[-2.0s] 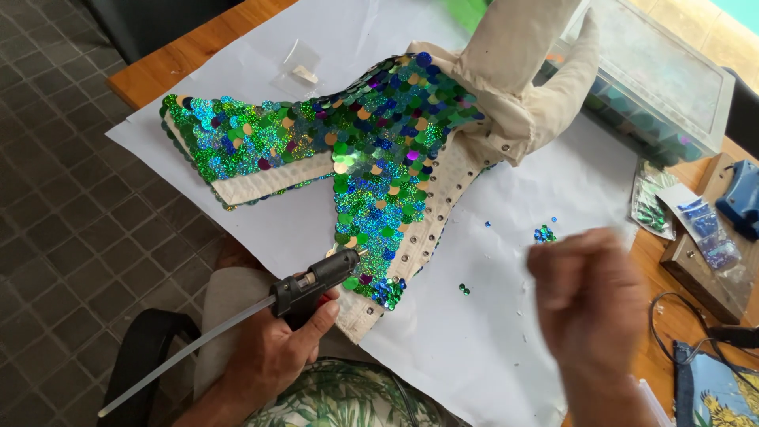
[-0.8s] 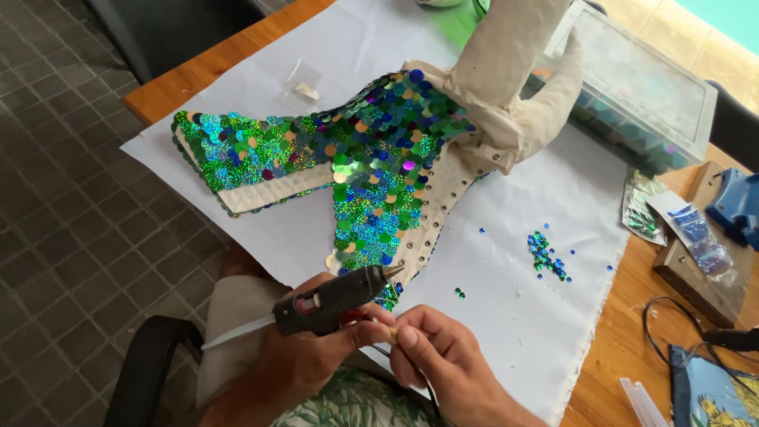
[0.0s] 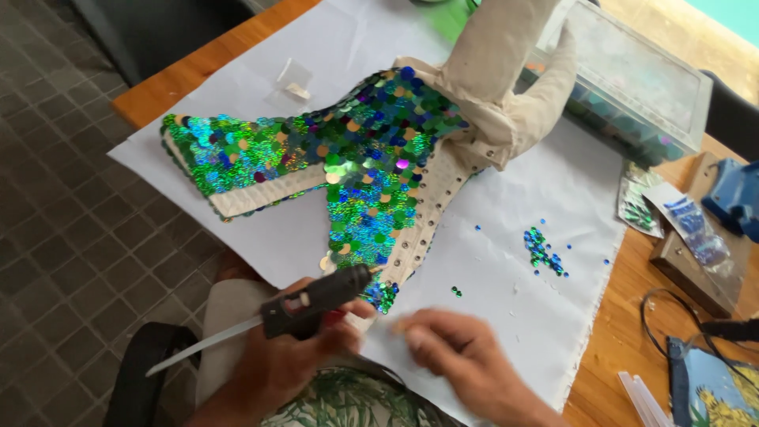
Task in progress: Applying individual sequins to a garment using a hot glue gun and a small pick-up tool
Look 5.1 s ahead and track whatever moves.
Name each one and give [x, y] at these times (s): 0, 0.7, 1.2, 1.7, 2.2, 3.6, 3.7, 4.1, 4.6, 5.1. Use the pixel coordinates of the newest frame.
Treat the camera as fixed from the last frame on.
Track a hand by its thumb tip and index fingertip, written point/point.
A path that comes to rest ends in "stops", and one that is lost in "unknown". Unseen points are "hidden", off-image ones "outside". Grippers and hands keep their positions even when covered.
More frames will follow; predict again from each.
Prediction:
black hot glue gun: [313, 302] [334, 289] [336, 280] [350, 275] [350, 278] [342, 283] [343, 282] [337, 286] [335, 289] [324, 283]
small wooden pick-up tool: [400, 326] [513, 286] [509, 289] [508, 287] [510, 287] [505, 288] [505, 287] [504, 289] [495, 298] [468, 288]
small green sequin: [459, 293] [459, 293] [459, 293] [459, 293] [459, 293] [459, 293] [459, 293] [459, 293] [457, 292] [410, 286]
left hand: [358, 329]/[361, 308] [352, 301]/[325, 315] [353, 293]/[320, 299] [363, 286]/[325, 294] [364, 292]/[324, 293] [358, 295]/[324, 305] [359, 296]/[326, 301] [355, 297]/[328, 304] [346, 298]/[341, 310] [329, 290]/[342, 299]
right hand: [412, 335]/[394, 335] [510, 285]/[496, 285] [501, 287]/[492, 285] [501, 286]/[491, 284] [502, 285]/[492, 284] [498, 287]/[489, 284] [499, 286]/[490, 284] [496, 289]/[490, 284] [484, 296]/[475, 293] [457, 290]/[447, 284]

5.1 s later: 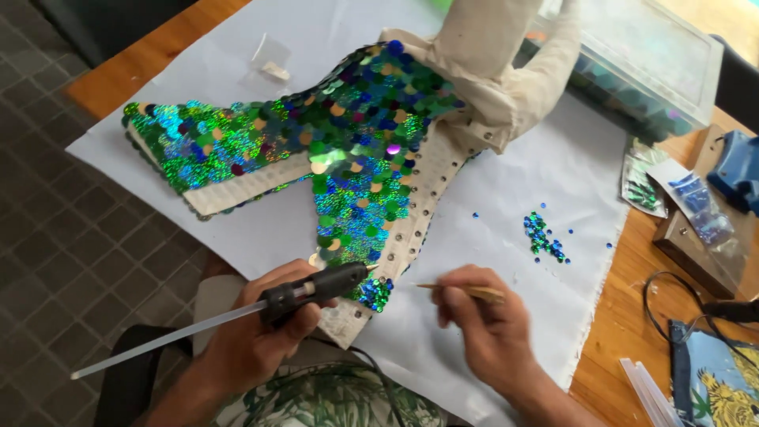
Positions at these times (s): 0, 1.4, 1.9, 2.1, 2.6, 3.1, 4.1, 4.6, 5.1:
black hot glue gun: [311, 292] [307, 296] [300, 297] [300, 297] [303, 296] [312, 294] [331, 284] [335, 281] [337, 280]
small wooden pick-up tool: [466, 289] [457, 285] [413, 281] [409, 282] [428, 271] [499, 279] [505, 272] stops
small green sequin: [404, 285] [405, 284] [375, 281] [374, 281] hidden hidden hidden hidden hidden
left hand: [315, 302]/[331, 306] [312, 308]/[328, 312] [300, 312]/[324, 316] [300, 310]/[325, 316] [301, 312]/[327, 316] [319, 306]/[324, 310] [345, 293]/[319, 306] stops
right hand: [455, 292]/[443, 285] [445, 285]/[432, 283] [400, 278]/[386, 276] [394, 281]/[383, 278] [418, 277]/[408, 269] [491, 275]/[480, 279] [496, 270]/[484, 273] stops

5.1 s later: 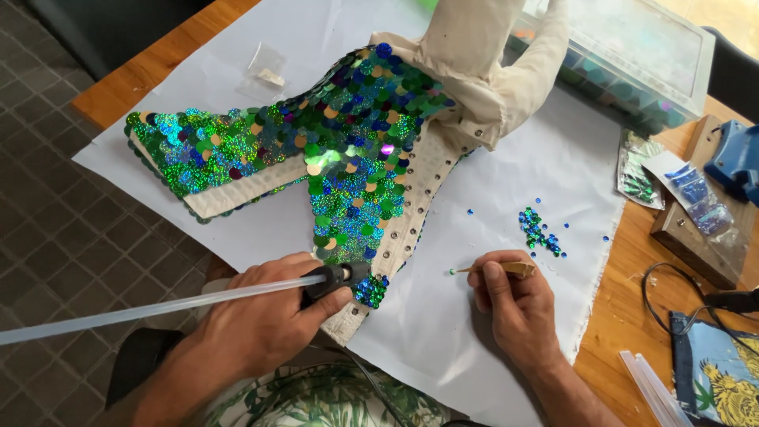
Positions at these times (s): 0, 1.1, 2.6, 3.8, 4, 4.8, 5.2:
black hot glue gun: [333, 279] [307, 285] [329, 269] [320, 273] stops
small wooden pick-up tool: [499, 267] [413, 264] [490, 237] [420, 266] [412, 266] [569, 234] [582, 257]
small green sequin: [451, 272] [369, 271] hidden hidden hidden hidden hidden
small blue sequin: [470, 211] [470, 211] [444, 229] [376, 264] [371, 263] hidden hidden
left hand: [346, 291]/[316, 300] [314, 292]/[305, 314] [340, 280]/[323, 286] [329, 283]/[314, 290] [323, 290]/[310, 304] [317, 287]/[311, 298] [323, 286]/[316, 297]
right hand: [492, 265]/[479, 268] [398, 268]/[388, 264] [482, 236]/[472, 230] [406, 268]/[394, 259] [399, 268]/[388, 261] [551, 228]/[544, 228] [572, 248]/[560, 258]

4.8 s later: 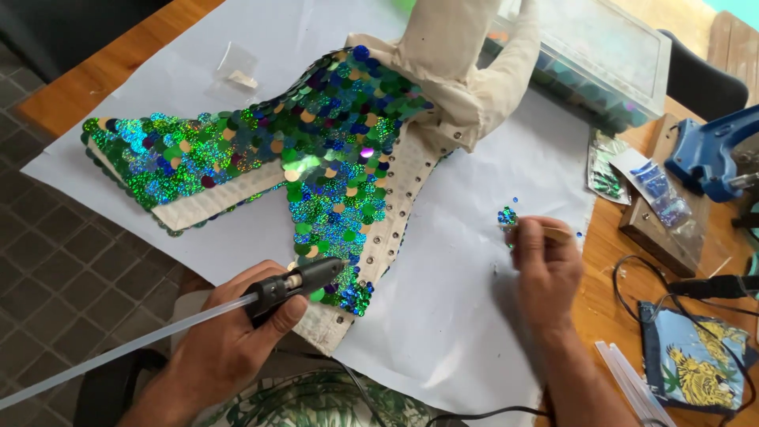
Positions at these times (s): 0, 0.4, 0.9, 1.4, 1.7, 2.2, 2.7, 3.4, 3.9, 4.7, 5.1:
black hot glue gun: [293, 286] [298, 285] [301, 279] [314, 272] [321, 272] [320, 273] [298, 279] [287, 291] [288, 291] [302, 290] [320, 289]
small wooden pick-up tool: [547, 231] [559, 252] [560, 254] [414, 251] [411, 254] [403, 259] [391, 264] [561, 257] [581, 262] [464, 260] [418, 266]
small blue sequin: hidden [512, 252] [507, 249] [370, 263] [369, 264] [364, 263] [353, 266] hidden hidden hidden hidden
small green sequin: hidden hidden hidden hidden hidden hidden hidden hidden [536, 252] [412, 265] [373, 276]
left hand: [301, 296]/[294, 307] [307, 295]/[299, 306] [312, 290]/[293, 298] [326, 283]/[304, 294] [330, 284]/[318, 289] [331, 287]/[315, 291] [309, 290]/[293, 303] [298, 303]/[300, 308] [295, 307]/[308, 310] [306, 298]/[295, 314] [330, 299]/[301, 313]
right hand: [530, 226]/[523, 226] [550, 244]/[538, 255] [547, 244]/[538, 250] [402, 253]/[392, 259] [400, 255]/[388, 258] [392, 259]/[382, 257] [381, 266]/[368, 262] [549, 250]/[542, 250] [570, 253]/[563, 255] [454, 258]/[446, 262] [406, 268]/[394, 269]

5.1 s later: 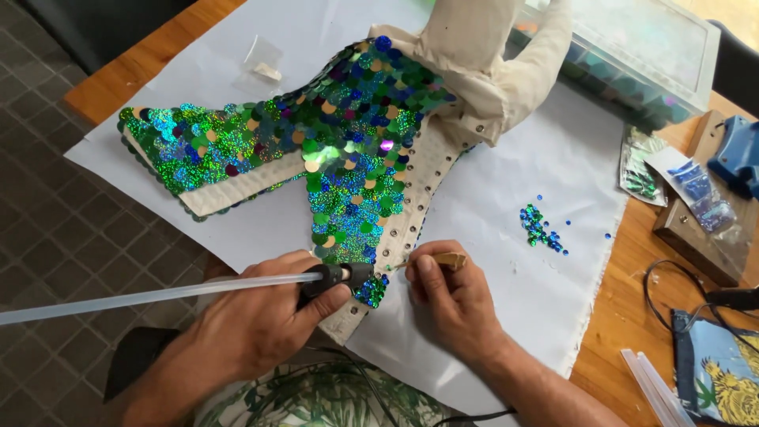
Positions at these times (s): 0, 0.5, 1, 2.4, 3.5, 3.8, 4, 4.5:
black hot glue gun: [336, 278] [341, 278] [309, 276] [298, 274] [339, 268] [338, 269] [338, 270] [317, 267]
small wooden pick-up tool: [435, 259] [427, 263] [411, 270] [601, 247] [438, 256] [433, 256] [425, 260] [414, 264]
small green sequin: [389, 267] [383, 270] [372, 274] hidden hidden hidden hidden hidden
small blue sequin: hidden hidden hidden [558, 248] [394, 268] [390, 267] [386, 267] [370, 266]
left hand: [345, 287]/[317, 301] [353, 290]/[325, 296] [309, 287]/[290, 313] [294, 288]/[314, 297] [351, 277]/[328, 292] [351, 278]/[330, 289] [347, 279]/[335, 285] [320, 277]/[313, 287]
right hand: [423, 261]/[411, 261] [413, 265]/[405, 264] [398, 274]/[386, 267] [589, 237]/[580, 243] [426, 255]/[414, 257] [419, 256]/[410, 258] [412, 262]/[402, 260] [402, 266]/[390, 261]

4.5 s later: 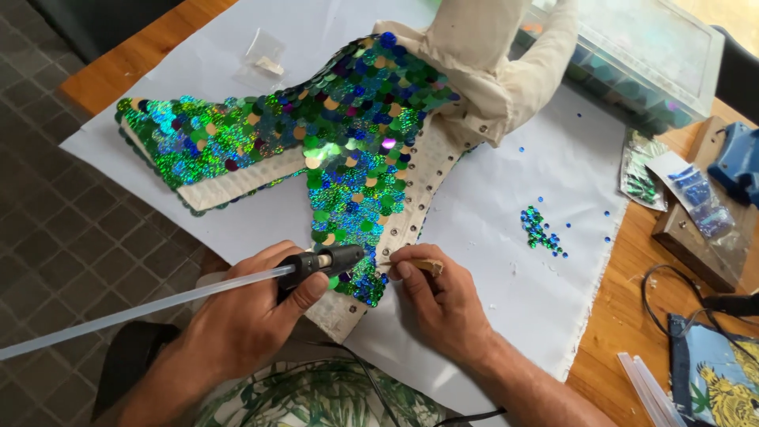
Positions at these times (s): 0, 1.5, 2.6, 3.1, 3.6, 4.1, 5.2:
black hot glue gun: [319, 264] [303, 285] [325, 285] [336, 280] [315, 278] [298, 283] [315, 284]
small wooden pick-up tool: [416, 263] [578, 254] [533, 257] [533, 261] [428, 268] [413, 269] [608, 262]
small green sequin: hidden [536, 244] [481, 255] [479, 257] [383, 274] [375, 274] hidden
left hand: [322, 274]/[314, 284] [299, 298]/[321, 300] [335, 294]/[310, 305] [347, 292]/[318, 303] [324, 293]/[311, 297] [298, 296]/[288, 315] [315, 298]/[323, 310]
right hand: [404, 265]/[392, 259] [565, 248]/[555, 248] [524, 254]/[513, 255] [522, 256]/[510, 258] [416, 271]/[404, 270] [397, 273]/[388, 268] [593, 253]/[584, 256]

